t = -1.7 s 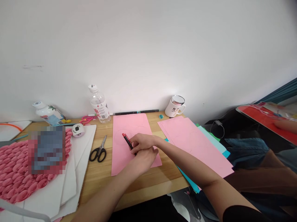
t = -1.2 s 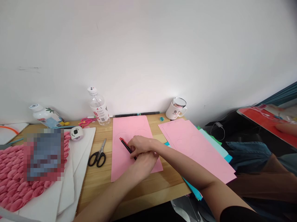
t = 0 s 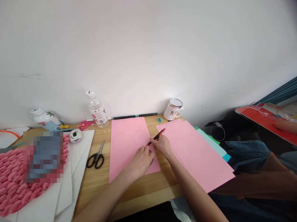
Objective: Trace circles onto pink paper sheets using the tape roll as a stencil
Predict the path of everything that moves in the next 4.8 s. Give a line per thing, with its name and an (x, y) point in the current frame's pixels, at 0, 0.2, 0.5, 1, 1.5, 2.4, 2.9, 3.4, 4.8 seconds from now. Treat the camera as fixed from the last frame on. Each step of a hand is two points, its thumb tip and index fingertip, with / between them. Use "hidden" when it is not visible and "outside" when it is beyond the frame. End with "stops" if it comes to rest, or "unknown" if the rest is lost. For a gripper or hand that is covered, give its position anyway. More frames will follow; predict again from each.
black and red pen: (156, 137) (164, 139) (166, 151) (161, 156) (154, 155) stops
thin white tape roll: (145, 157) (145, 157) (145, 157) (123, 159) stops
left hand: (143, 163)/(150, 164) (145, 163)/(149, 167) (146, 168)/(147, 170) (117, 170)/(121, 173) (118, 172)/(121, 176) (120, 171)/(121, 173) stops
right hand: (152, 139)/(155, 144) (158, 138)/(160, 143) (158, 147)/(157, 144) (155, 153)/(153, 150) (145, 154)/(143, 154) (144, 157)/(140, 157) (143, 157)/(139, 157) (144, 157)/(140, 158) (145, 159)/(143, 162)

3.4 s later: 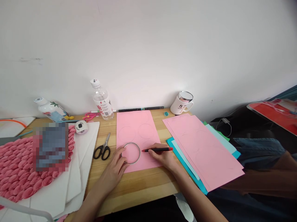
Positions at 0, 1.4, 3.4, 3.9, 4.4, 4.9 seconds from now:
black and red pen: (158, 149) (158, 149) (144, 167) (137, 162) (143, 146) (141, 155)
right hand: (150, 151)/(146, 151) (151, 153)/(149, 155) (135, 186)/(136, 164) (128, 172)/(130, 157) (134, 161)/(136, 148) (132, 166)/(133, 152)

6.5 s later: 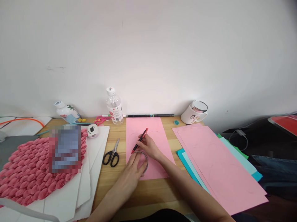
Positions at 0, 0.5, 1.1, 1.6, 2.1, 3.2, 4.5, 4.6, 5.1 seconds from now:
black and red pen: (140, 140) (143, 138) (163, 149) (163, 155) (169, 181) (155, 201) (154, 207) (145, 203) (138, 199)
left hand: (136, 170)/(150, 163) (138, 169)/(148, 162) (141, 171)/(147, 160) (142, 170)/(148, 160) (142, 170)/(147, 161) (138, 171)/(145, 166) (137, 170)/(144, 162) stops
right hand: (136, 142)/(139, 138) (141, 140)/(142, 136) (157, 148)/(160, 148) (157, 153)/(156, 155) (160, 175)/(159, 177) (149, 195)/(144, 191) (150, 202)/(142, 196) (142, 199)/(135, 192) (139, 195)/(132, 186)

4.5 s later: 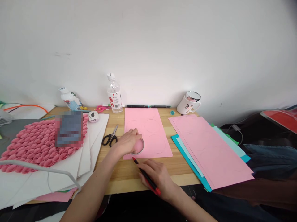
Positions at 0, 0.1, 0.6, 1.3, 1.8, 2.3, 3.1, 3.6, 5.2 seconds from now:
black and red pen: (146, 176) (139, 175) (133, 173) (163, 120) (115, 137) (112, 140) (138, 123) (159, 129) (177, 147)
thin white tape roll: (136, 145) (136, 146) (137, 145) (136, 145) (134, 146) (134, 146) (134, 144) (136, 144) (110, 130)
left hand: (133, 150)/(139, 144) (134, 151)/(139, 143) (134, 152)/(139, 143) (135, 146)/(140, 146) (140, 150)/(143, 144) (144, 150)/(146, 145) (138, 148)/(141, 145) (134, 148)/(135, 153) (139, 160)/(136, 146)
right hand: (143, 173)/(136, 167) (136, 173)/(129, 166) (134, 171)/(127, 163) (157, 119)/(158, 121) (118, 143)/(111, 142) (116, 147)/(113, 146) (136, 125)/(139, 123) (155, 126)/(156, 129) (169, 141)/(171, 142)

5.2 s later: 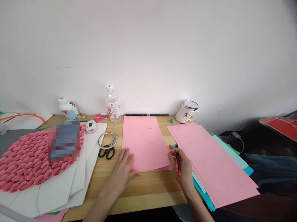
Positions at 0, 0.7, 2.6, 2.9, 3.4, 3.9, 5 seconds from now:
black and red pen: (178, 160) (180, 162) (263, 179) (181, 163) (175, 171) (180, 168) (175, 174)
thin white tape roll: (107, 141) (107, 141) (107, 141) (107, 141) (107, 141) (108, 140) (137, 137)
pink sheet with traced circles: (143, 141) (143, 142) (211, 159) stops
stack of blank pink sheets: hidden (168, 167) (146, 147) (145, 148) (145, 153) (147, 155) (146, 156)
left hand: (138, 173)/(134, 157) (135, 172)/(135, 156) (137, 186)/(134, 170) (137, 186)/(134, 175) (135, 194)/(134, 181) (118, 155)/(120, 152) (132, 144)/(137, 144)
right hand: (169, 153)/(171, 154) (165, 158)/(172, 160) (250, 167)/(249, 166) (183, 170)/(173, 158) (177, 175)/(169, 168) (177, 167)/(174, 165) (180, 176)/(170, 166)

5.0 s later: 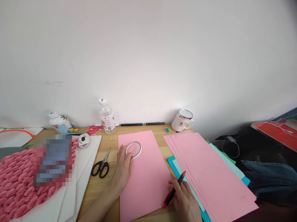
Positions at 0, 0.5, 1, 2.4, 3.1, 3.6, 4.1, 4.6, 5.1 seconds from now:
black and red pen: (174, 190) (175, 181) (141, 143) (141, 145) (141, 146) (141, 146) (152, 141) (143, 129) (136, 126)
thin white tape roll: (134, 150) (131, 146) (131, 144) stops
left hand: (129, 159)/(133, 159) (128, 155)/(133, 154) (129, 155)/(134, 153) (131, 158)/(134, 150) (131, 158)/(135, 149) (132, 158)/(135, 149) (131, 146)/(136, 141) (131, 146)/(135, 140) (132, 145)/(134, 141)
right hand: (179, 192)/(168, 182) (173, 179)/(168, 173) (140, 144)/(137, 141) (139, 146)/(136, 143) (139, 146)/(135, 143) (139, 146)/(134, 143) (150, 136)/(145, 135) (138, 129)/(138, 131) (133, 129)/(134, 128)

